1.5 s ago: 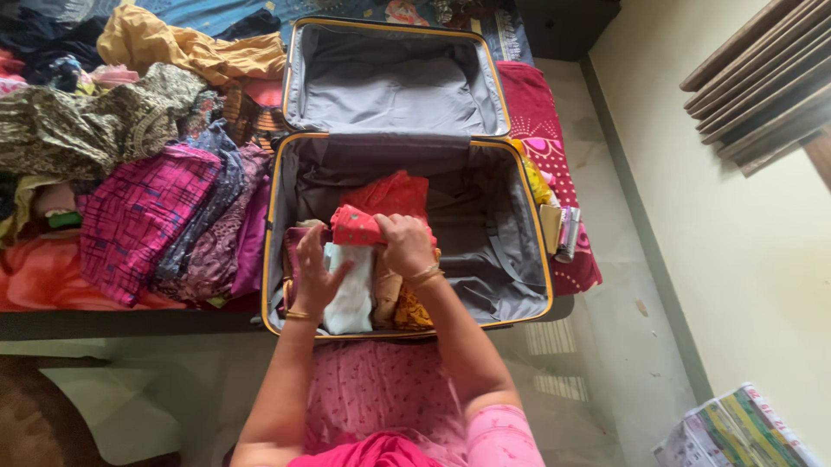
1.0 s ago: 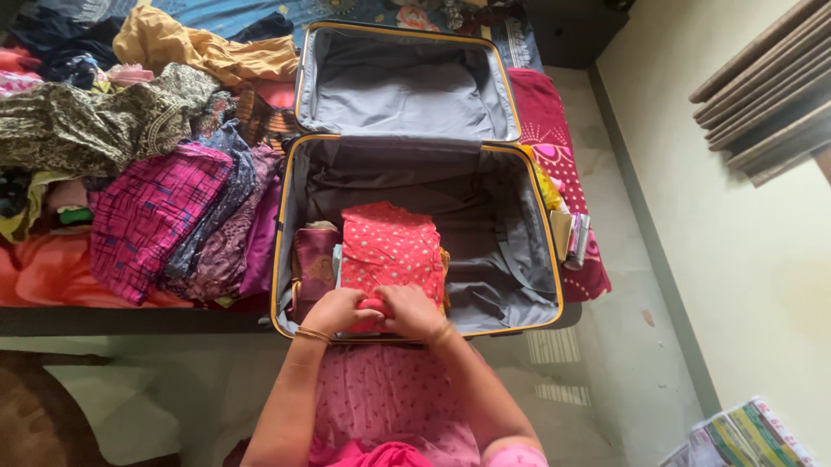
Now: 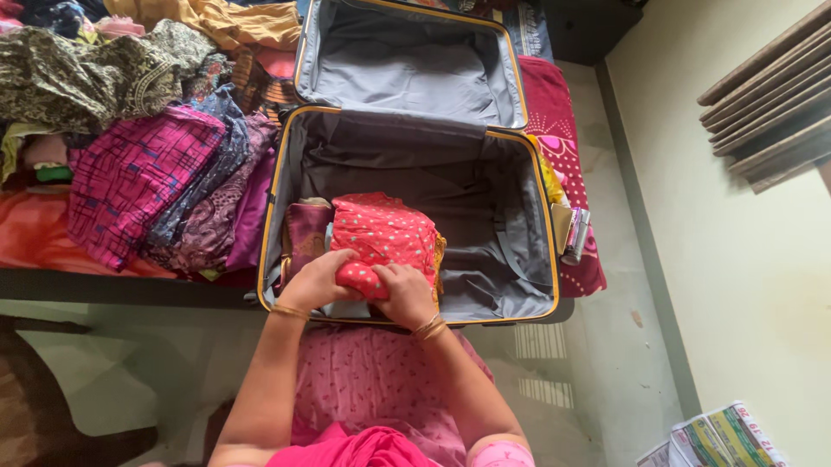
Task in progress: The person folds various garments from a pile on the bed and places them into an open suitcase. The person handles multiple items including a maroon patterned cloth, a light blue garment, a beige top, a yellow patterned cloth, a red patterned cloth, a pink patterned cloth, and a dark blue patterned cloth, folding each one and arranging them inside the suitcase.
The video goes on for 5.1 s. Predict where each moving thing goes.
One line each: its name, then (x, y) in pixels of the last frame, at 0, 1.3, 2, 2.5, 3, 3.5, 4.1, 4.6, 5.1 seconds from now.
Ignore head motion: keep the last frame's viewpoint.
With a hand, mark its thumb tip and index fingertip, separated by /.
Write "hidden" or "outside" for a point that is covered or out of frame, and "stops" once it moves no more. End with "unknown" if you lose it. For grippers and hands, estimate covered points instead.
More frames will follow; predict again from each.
red dotted cloth: (382, 245) (387, 242) (378, 240) (376, 247) (365, 242) (365, 238) (387, 230) (466, 241) (462, 268)
left hand: (358, 298)/(358, 255) (359, 264)/(339, 241) (342, 243)/(371, 232) (334, 245)/(363, 233) (324, 253)/(359, 233) (348, 236)/(365, 222) (372, 220)/(377, 211) (355, 223)/(366, 222) (358, 230)/(364, 228)
right hand: (369, 301)/(372, 268) (370, 261)/(394, 226) (356, 270)/(379, 228) (364, 250)/(373, 229) (359, 268)/(379, 228) (377, 247)/(402, 214) (393, 243)/(403, 217) (450, 253)/(480, 235) (445, 288)/(483, 268)

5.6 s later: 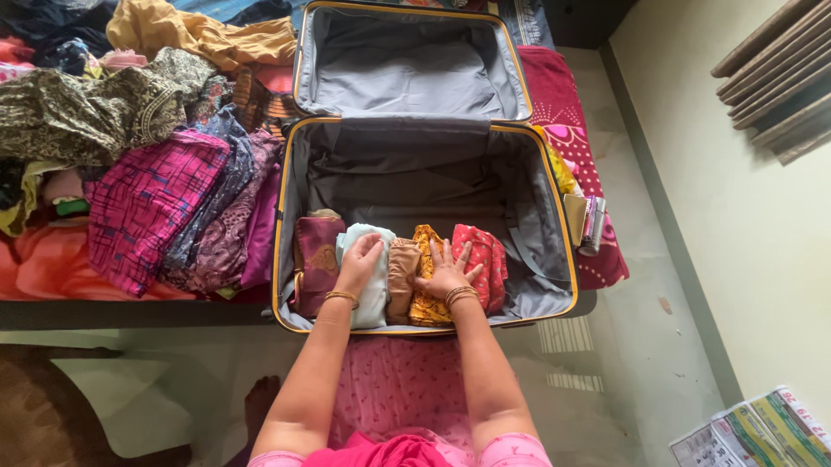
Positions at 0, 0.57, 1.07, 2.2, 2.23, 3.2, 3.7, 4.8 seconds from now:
pink grid-patterned cloth: (154, 206) (154, 206) (155, 202) (308, 143) (333, 150) (378, 230) (381, 210) (395, 288)
left hand: (381, 243)/(381, 236) (289, 180)/(288, 176) (218, 181)/(203, 169) (287, 176)/(296, 175) (315, 192)/(321, 186) (388, 232)/(387, 210) (257, 208)/(245, 181) (398, 322)/(413, 290)
right hand: (407, 282)/(435, 242) (412, 285)/(440, 244) (412, 282)/(441, 242) (413, 251)/(426, 219) (420, 244)/(427, 215) (396, 274)/(404, 234) (531, 186)/(536, 167) (422, 236)/(417, 231)

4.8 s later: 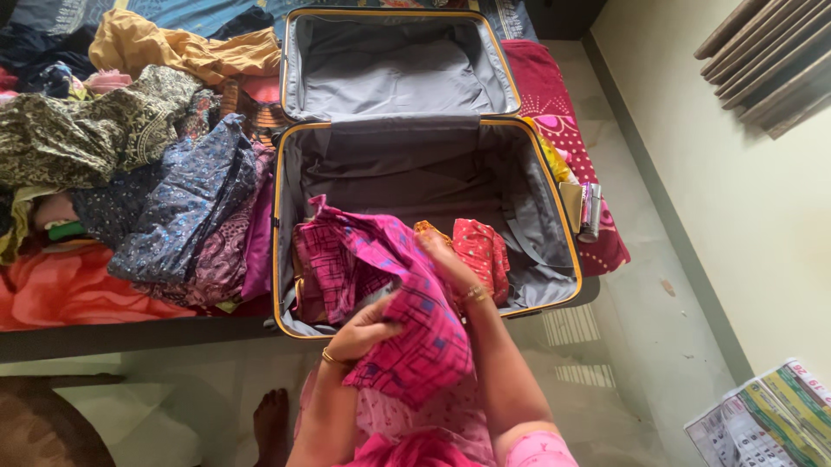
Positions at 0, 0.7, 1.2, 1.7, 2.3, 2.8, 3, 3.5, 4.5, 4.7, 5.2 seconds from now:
pink grid-patterned cloth: (393, 292) (378, 159) (371, 213) (371, 213) (373, 208) (375, 209) (375, 207) (370, 203) (368, 218) (369, 215) (368, 222)
left hand: (399, 326)/(412, 294) (379, 272)/(399, 264) (369, 279)/(380, 269) (399, 329)/(387, 274) (363, 285)/(368, 283) (370, 274)/(363, 259) (391, 296)/(384, 273) (372, 253)/(371, 253) (376, 268)/(365, 259) (380, 284)/(364, 263) (363, 264)/(357, 261)
right hand: (417, 239)/(412, 234) (401, 144)/(412, 124) (411, 334)/(401, 269) (410, 280)/(402, 271) (407, 286)/(407, 266) (402, 305)/(388, 277) (397, 294)/(399, 276) (392, 293)/(385, 261) (393, 286)/(382, 264) (387, 285)/(384, 265) (387, 291)/(382, 266)

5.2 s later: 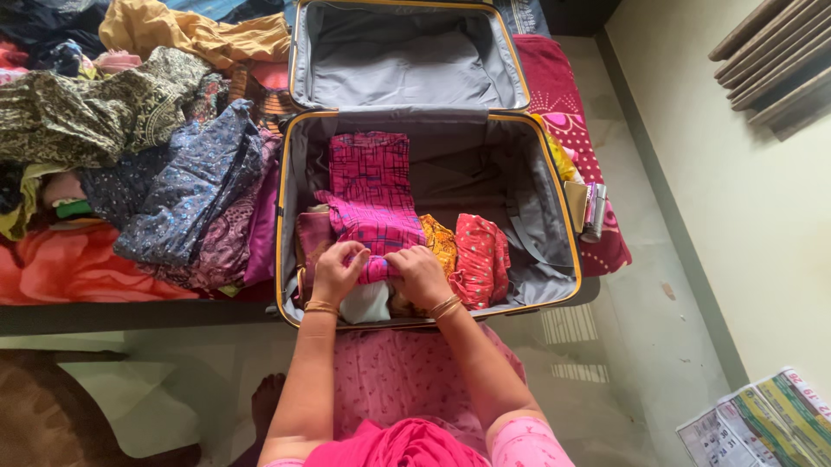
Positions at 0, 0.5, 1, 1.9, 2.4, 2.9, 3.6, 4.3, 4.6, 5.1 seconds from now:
pink grid-patterned cloth: (373, 210) (373, 212) (373, 220) (372, 240) (369, 240) (369, 240) (370, 237) (357, 224) (356, 239) (343, 234)
left hand: (367, 252)/(360, 249) (367, 253)/(356, 245) (367, 263)/(346, 235) (351, 257)/(352, 251) (351, 248)/(346, 249) (360, 250)/(352, 243) (376, 260)/(361, 235) (332, 244)/(362, 228) (319, 248)/(347, 228) (309, 259)/(345, 230)
right hand: (390, 279)/(386, 255) (388, 275)/(389, 241) (388, 271)/(387, 246) (380, 288)/(382, 258) (384, 292)/(374, 252) (387, 288)/(379, 247) (389, 271)/(379, 237) (366, 263)/(389, 225) (354, 262)/(366, 238) (345, 283)/(365, 230)

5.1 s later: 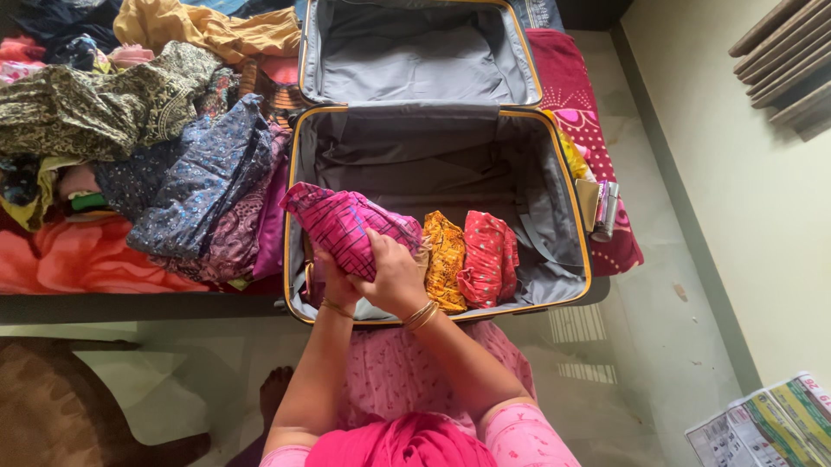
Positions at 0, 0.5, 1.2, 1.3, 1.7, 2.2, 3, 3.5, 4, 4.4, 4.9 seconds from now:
pink grid-patterned cloth: (351, 230) (352, 231) (360, 248) (357, 253) (354, 257) (378, 193) (322, 153) stops
dark blue floral cloth: (196, 180) (196, 180) (196, 180) (196, 180) (196, 180) (196, 180) (196, 180) (196, 180) (196, 180) (196, 180) (180, 176)
left hand: (316, 253)/(352, 225) (337, 239)/(364, 224) (319, 233)/(347, 218) (313, 230)/(345, 218) (316, 239)/(339, 225) (296, 248)/(300, 233) (310, 246)/(322, 230) (312, 242)/(327, 226) (311, 241)/(322, 229) (305, 242)/(322, 227) (211, 206)/(199, 188)
right hand: (351, 279)/(372, 226) (366, 266)/(385, 218) (382, 290)/(387, 240) (383, 298)/(386, 244) (381, 278)/(376, 252) (387, 223)/(399, 202) (304, 186)/(330, 153) (307, 204)/(327, 170) (336, 233)/(334, 215) (273, 196)/(269, 193) (233, 183)/(219, 174)

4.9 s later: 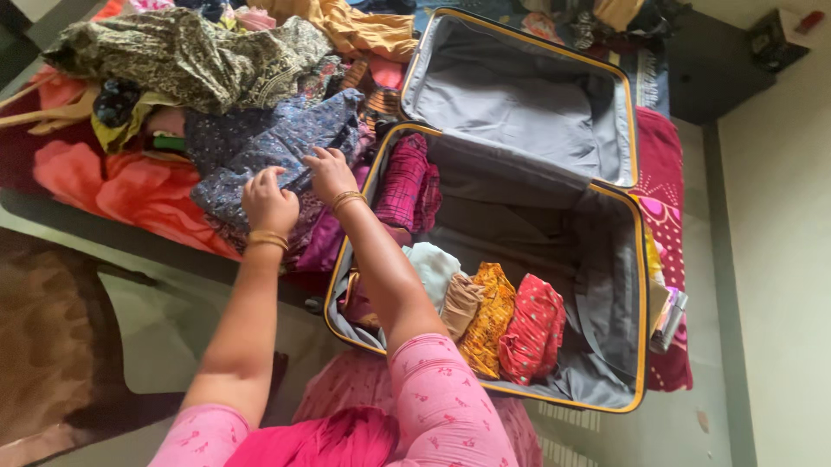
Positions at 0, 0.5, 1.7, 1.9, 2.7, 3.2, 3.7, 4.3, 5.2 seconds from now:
dark blue floral cloth: (273, 156) (273, 149) (441, 265) (447, 282) (436, 274) (436, 271) (423, 295) (504, 306) (453, 295)
left hand: (290, 192)/(284, 171) (289, 168)/(293, 160) (369, 226)/(367, 214) (377, 284)/(388, 270) (474, 319)/(487, 307) (444, 288)/(442, 268) (492, 419)/(528, 425) (479, 441)/(493, 433) (393, 293)/(411, 294)
right hand: (315, 174)/(305, 161) (327, 144)/(332, 145) (570, 299)/(541, 314) (557, 327)/(545, 331) (533, 324)/(527, 317) (510, 329)/(507, 297) (489, 289)/(469, 276) (513, 172)/(546, 130) (439, 334)/(438, 296)

